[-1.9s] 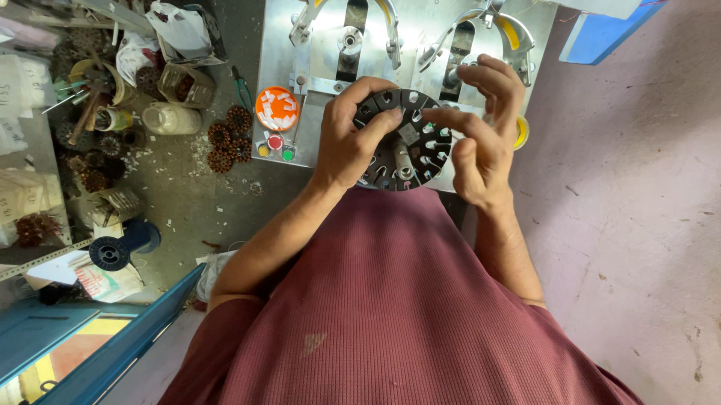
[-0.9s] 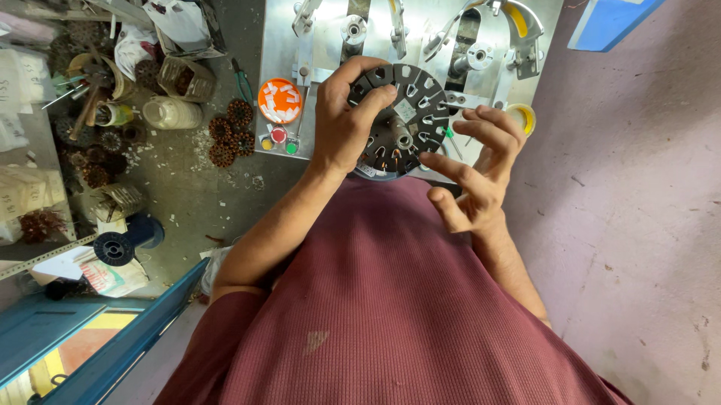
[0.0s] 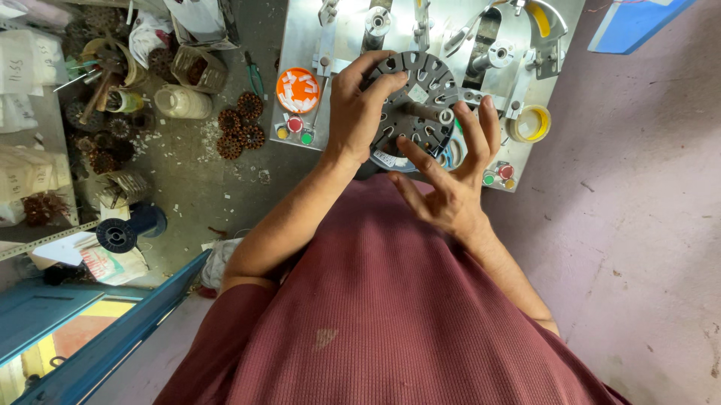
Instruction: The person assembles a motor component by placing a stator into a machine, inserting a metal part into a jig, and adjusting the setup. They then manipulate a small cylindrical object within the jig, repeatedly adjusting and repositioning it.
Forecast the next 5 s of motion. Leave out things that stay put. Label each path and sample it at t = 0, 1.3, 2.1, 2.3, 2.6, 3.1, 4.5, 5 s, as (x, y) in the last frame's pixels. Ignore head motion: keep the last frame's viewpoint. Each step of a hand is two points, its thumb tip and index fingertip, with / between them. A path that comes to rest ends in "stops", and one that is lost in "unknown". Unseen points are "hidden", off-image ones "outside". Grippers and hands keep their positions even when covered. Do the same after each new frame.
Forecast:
unwound slotted stator with shaft: (410, 107) (409, 129) (290, 154) (286, 111) (278, 48) (298, 27) (320, 2) (320, 2)
blue spool carrying a copper-wound stator: (422, 155) (422, 155) (422, 155) (422, 155) (422, 155) (396, 134) (475, 138) (487, 142)
left hand: (398, 75)/(403, 63) (396, 92)/(399, 100) (266, 165)/(242, 126) (285, 124)/(286, 109) (282, 50)/(275, 42) (297, 34)/(294, 19) (394, 99)/(391, 105) (403, 113)/(400, 120)
right hand: (390, 169)/(402, 145) (386, 177)/(393, 136) (298, 176)/(280, 159) (275, 137)/(255, 115) (299, 120)/(301, 76) (440, 165)/(452, 154) (454, 147)/(472, 130) (475, 154)/(481, 152)

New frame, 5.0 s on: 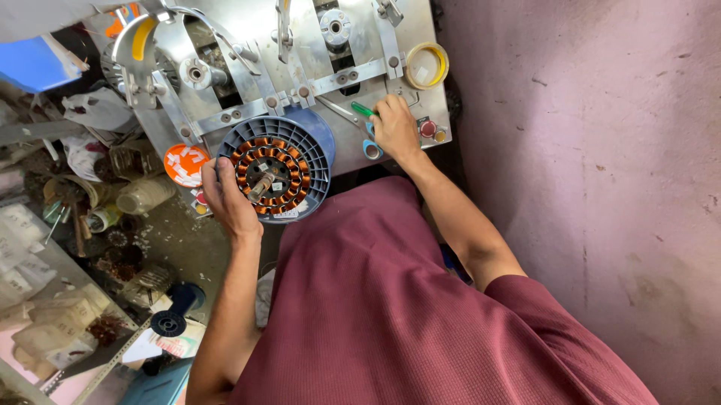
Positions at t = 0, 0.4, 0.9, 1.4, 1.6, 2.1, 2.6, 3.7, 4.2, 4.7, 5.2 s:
blue spool carrying a copper-wound stator: (275, 166) (306, 166) (316, 163) (312, 167) (330, 168) (320, 169) (307, 165) (308, 166) (307, 170) (312, 162) (312, 162)
orange lid with white pieces: (187, 165) (187, 165) (187, 165) (187, 165) (187, 165) (194, 162) (196, 160) outside outside stops
green-handled tool: (363, 110) (376, 99) (367, 109) hidden hidden hidden hidden hidden hidden hidden (353, 107)
blue-handled scissors: (367, 137) (367, 137) (356, 95) hidden hidden hidden hidden hidden hidden hidden (381, 110)
left hand: (220, 163)/(232, 164) (256, 160)/(266, 159) (269, 159)/(278, 158) (253, 170)/(262, 164) (209, 182)/(179, 175) (204, 179)/(158, 147) (193, 182)/(158, 146) unknown
right hand: (373, 117)/(376, 112) (388, 107)/(389, 102) (369, 118)/(372, 103) (353, 130)/(352, 122) (364, 138)/(359, 126) (376, 144)/(368, 137) (367, 140)/(359, 136) (367, 140)/(362, 134) (367, 142)/(362, 136) (392, 117)/(384, 113) (397, 80)/(398, 75)

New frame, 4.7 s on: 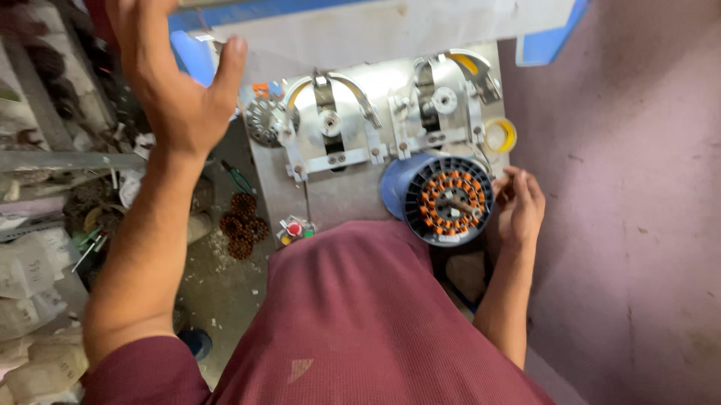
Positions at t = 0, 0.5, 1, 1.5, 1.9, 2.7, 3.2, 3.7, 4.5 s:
metal hex key: hidden (495, 152) (500, 159) (495, 169) (529, 161) (324, 93) hidden hidden hidden
white cardboard flap: (394, 34) (394, 34) hidden hidden hidden hidden (394, 9) (384, 10) (392, 1)
left hand: (257, 70)/(222, 40) (396, 195)/(392, 179) (419, 196)/(412, 182) (402, 195)/(395, 185) (389, 205)/(382, 196) unknown
right hand: (518, 175)/(506, 172) (492, 153)/(494, 149) (504, 157)/(509, 152) (497, 174)/(497, 167) (536, 155)/(540, 153) (335, 94)/(330, 81) (324, 42)/(326, 50) (313, 42)/(314, 47) (307, 45)/(312, 32)

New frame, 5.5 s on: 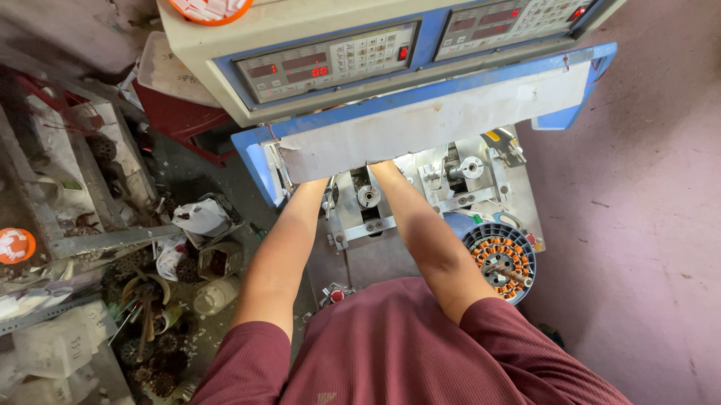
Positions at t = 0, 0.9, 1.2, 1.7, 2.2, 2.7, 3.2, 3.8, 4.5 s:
metal hex key: hidden hidden hidden hidden hidden hidden (357, 168) (330, 256) hidden
left hand: (331, 130)/(330, 123) (335, 132)/(333, 126) (336, 132)/(334, 126) (337, 131)/(335, 126) (337, 131)/(334, 127) (334, 132)/(330, 128) (317, 182)/(313, 180) (326, 275)/(314, 270) (322, 223)/(311, 212)
right hand: (344, 121)/(349, 114) (347, 125)/(350, 118) (348, 125)/(350, 118) (350, 125)/(351, 118) (350, 124)/(351, 117) (355, 124)/(355, 117) (357, 183)/(360, 178) (323, 259)/(325, 254) (373, 138)/(382, 134)

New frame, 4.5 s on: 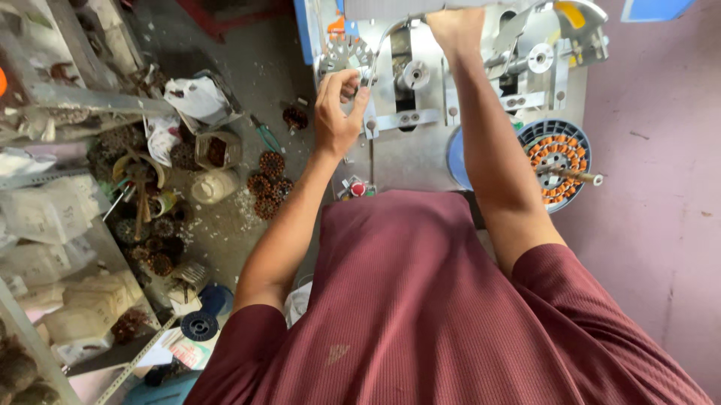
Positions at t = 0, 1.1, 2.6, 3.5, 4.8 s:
small cylindrical steel winding head: hidden hidden (420, 118) (400, 170) (417, 139)
left hand: (365, 92)/(355, 76) (396, 5)/outside (396, 120)/(398, 124) (387, 152)/(411, 168) (366, 97)/(353, 115)
right hand: outside outside (413, 115)/(416, 119) (417, 149)/(411, 174) outside

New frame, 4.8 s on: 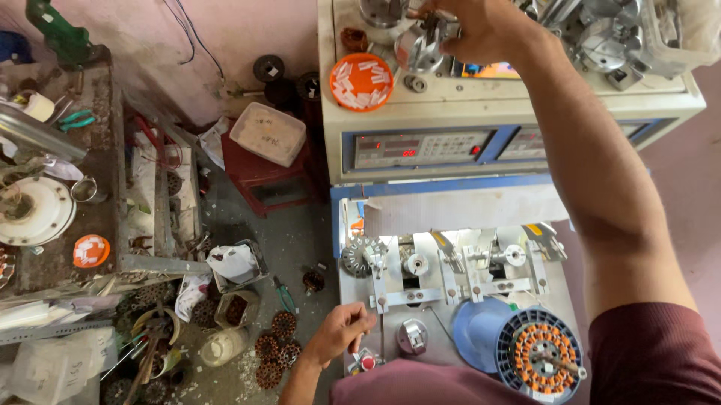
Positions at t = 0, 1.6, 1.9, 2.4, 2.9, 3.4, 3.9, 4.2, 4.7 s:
unwound slotted stator with shaft: (360, 258) (360, 258) (360, 258) (359, 257) (353, 271) (346, 287) outside outside (371, 403)
large cylindrical steel winding head: (420, 47) hidden outside outside outside outside outside outside outside
left hand: (373, 319)/(361, 331) (432, 390)/(436, 357) (400, 307)/(401, 302) (368, 268)/(344, 246) unknown

